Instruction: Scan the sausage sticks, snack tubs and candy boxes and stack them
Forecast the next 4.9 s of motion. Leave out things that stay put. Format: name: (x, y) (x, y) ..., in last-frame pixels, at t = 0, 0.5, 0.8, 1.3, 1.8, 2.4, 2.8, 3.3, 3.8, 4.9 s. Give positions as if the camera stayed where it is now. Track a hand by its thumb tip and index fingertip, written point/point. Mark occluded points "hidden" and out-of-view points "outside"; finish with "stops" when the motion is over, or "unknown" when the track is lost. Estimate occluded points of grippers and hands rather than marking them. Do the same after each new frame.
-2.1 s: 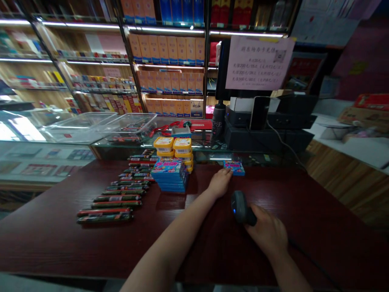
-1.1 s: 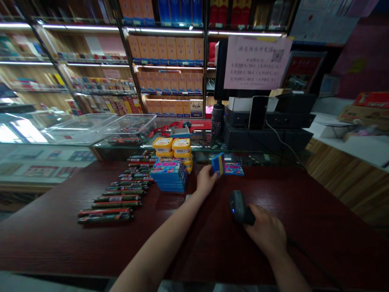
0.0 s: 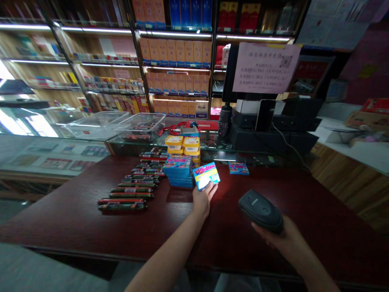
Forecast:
black handheld barcode scanner: (260, 211) (248, 199) (246, 202) (246, 203) (247, 204) (246, 204) (246, 202) (247, 201) (246, 201) (258, 208)
blue and pink candy box: (206, 176) (207, 176) (212, 172) (184, 156) (178, 163) (177, 162) stops
blue and pink candy box: (239, 168) (239, 168) (239, 168) (239, 168) (239, 168) (239, 168) (239, 168) (239, 168) (227, 169) (212, 175)
left hand: (213, 182)/(208, 179) (214, 183)/(209, 180) (215, 179)/(210, 175) (174, 160)/(180, 156) (174, 171)/(175, 164) (182, 170)/(180, 161) (227, 183)/(233, 178) (231, 178)/(235, 172) (234, 178)/(224, 169) (213, 181)/(208, 176)
right hand: (253, 223)/(254, 220) (253, 209)/(254, 204) (253, 210)/(252, 205) (254, 211)/(252, 206) (254, 211)/(252, 206) (254, 211)/(252, 206) (253, 209)/(251, 203) (254, 210)/(251, 204) (253, 209)/(251, 203) (254, 217)/(254, 216)

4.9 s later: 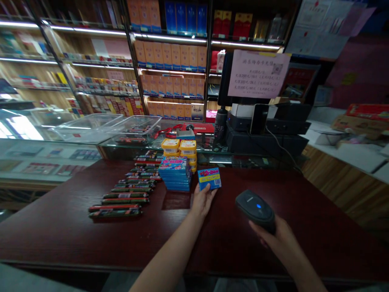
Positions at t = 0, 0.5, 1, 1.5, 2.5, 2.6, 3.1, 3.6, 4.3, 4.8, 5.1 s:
black handheld barcode scanner: (255, 210) (257, 213) (243, 195) (243, 199) (241, 201) (241, 201) (241, 202) (240, 202) (245, 205) (250, 203) (251, 194)
blue and pink candy box: (210, 178) (210, 178) (211, 179) (191, 149) (172, 162) (173, 162) (172, 163) (197, 167) (209, 176) (210, 176) (213, 178)
left hand: (210, 184)/(206, 179) (210, 184)/(206, 179) (212, 185)/(207, 180) (183, 158)/(188, 151) (170, 169)/(169, 163) (170, 169)/(168, 163) (180, 174)/(185, 168) (192, 175)/(190, 172) (210, 183)/(205, 180) (211, 183)/(207, 180) (209, 185)/(210, 183)
right hand: (252, 219)/(252, 218) (252, 223)/(253, 222) (246, 202)/(249, 198) (247, 206)/(247, 203) (247, 209)/(246, 205) (247, 209)/(246, 206) (247, 210)/(245, 206) (247, 209)/(245, 205) (241, 215)/(241, 206) (247, 212)/(248, 206) (254, 205)/(258, 202)

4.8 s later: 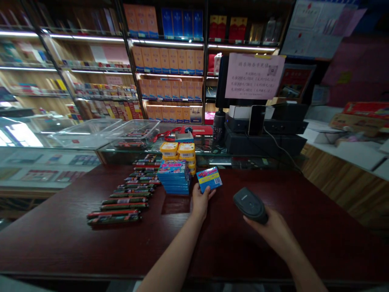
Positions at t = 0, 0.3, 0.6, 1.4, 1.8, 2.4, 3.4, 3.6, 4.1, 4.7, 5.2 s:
black handheld barcode scanner: (250, 205) (251, 196) (248, 201) (248, 203) (248, 202) (248, 205) (247, 204) (247, 204) (251, 212) (249, 207) (249, 208)
blue and pink candy box: (172, 168) (172, 168) (172, 168) (172, 168) (172, 168) (173, 168) (208, 179) (205, 181) (205, 181) (208, 182) (223, 167)
blue and pink candy box: (209, 179) (212, 181) (214, 191) (227, 176) (232, 170) (233, 173) stops
left hand: (211, 186)/(206, 183) (209, 189)/(209, 186) (218, 199)/(219, 195) (222, 183)/(221, 178) (225, 176)/(225, 174) (192, 179)/(190, 166) (207, 186)/(201, 186) (206, 187)/(200, 184) (207, 188)/(200, 184) (210, 189)/(202, 183) (216, 177)/(217, 174)
right hand: (247, 215)/(248, 209) (255, 207)/(258, 204) (254, 210)/(256, 206) (256, 212)/(255, 207) (256, 212)/(254, 207) (255, 213)/(255, 209) (254, 213)/(253, 208) (247, 214)/(248, 207) (248, 224)/(247, 219) (257, 217)/(256, 209) (255, 216)/(254, 210)

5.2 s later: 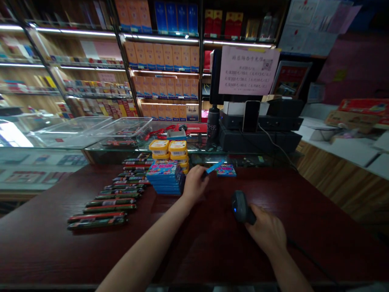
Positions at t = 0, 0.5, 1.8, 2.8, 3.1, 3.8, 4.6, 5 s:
black handheld barcode scanner: (242, 208) (240, 208) (240, 209) (241, 209) (240, 209) (230, 212) (234, 215) (235, 212)
blue and pink candy box: (215, 166) (226, 168) stops
blue and pink candy box: (163, 169) (163, 169) (163, 169) (204, 187) (198, 180) (195, 181) (199, 182) (218, 168)
left hand: (208, 176)/(209, 173) (226, 178)/(226, 176) (206, 182)/(211, 175) (185, 194)/(189, 192) (194, 187)/(190, 187) (193, 188)/(191, 184) (198, 190)/(193, 188) (209, 176)/(211, 174)
right hand: (248, 216)/(247, 210) (250, 217)/(246, 211) (250, 219)/(246, 211) (248, 218)/(246, 210) (247, 218)/(246, 209) (224, 225)/(225, 214) (247, 225)/(242, 214) (244, 219)/(240, 212)

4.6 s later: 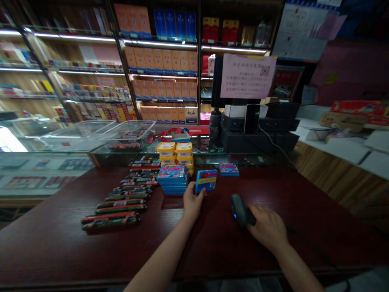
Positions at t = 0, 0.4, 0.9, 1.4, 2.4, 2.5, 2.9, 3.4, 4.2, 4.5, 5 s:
blue and pink candy box: (206, 181) (224, 167) (229, 164) (229, 164) (236, 166) stops
blue and pink candy box: (172, 172) (172, 172) (172, 172) (172, 172) (172, 172) (172, 172) (172, 174) (198, 178) (202, 181) stops
left hand: (206, 188)/(201, 187) (216, 175)/(217, 173) (229, 174)/(229, 171) (225, 171)/(224, 167) (212, 177)/(216, 173) (201, 178)/(205, 171) (185, 182)/(181, 173) (185, 190)/(191, 185) (201, 188)/(197, 185) stops
right hand: (253, 219)/(248, 209) (250, 214)/(246, 207) (251, 215)/(245, 208) (252, 215)/(246, 207) (254, 216)/(247, 208) (253, 217)/(247, 208) (252, 217)/(248, 209) (253, 217)/(247, 208) (238, 221)/(237, 211) (238, 223)/(236, 215) (246, 220)/(243, 210)

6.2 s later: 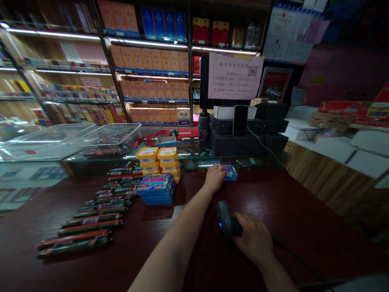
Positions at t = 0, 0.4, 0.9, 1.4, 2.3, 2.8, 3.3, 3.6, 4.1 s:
black handheld barcode scanner: (227, 220) (227, 219) (227, 219) (228, 221) (229, 222) (228, 222) (230, 225) (229, 230) (230, 230)
blue and pink candy box: (155, 182) (155, 182) (155, 182) (155, 182) (174, 190) (193, 196) (187, 193) stops
left hand: (225, 177)/(227, 176) (218, 175)/(217, 174) (217, 178)/(220, 172) (187, 196)/(192, 188) (161, 203)/(166, 196) (186, 201)/(184, 198) stops
right hand: (237, 229)/(232, 220) (238, 229)/(232, 219) (238, 230)/(232, 220) (239, 230)/(234, 220) (238, 232)/(234, 220) (238, 231)/(232, 218) (229, 241)/(228, 224) (223, 247)/(223, 233) (224, 246)/(225, 232)

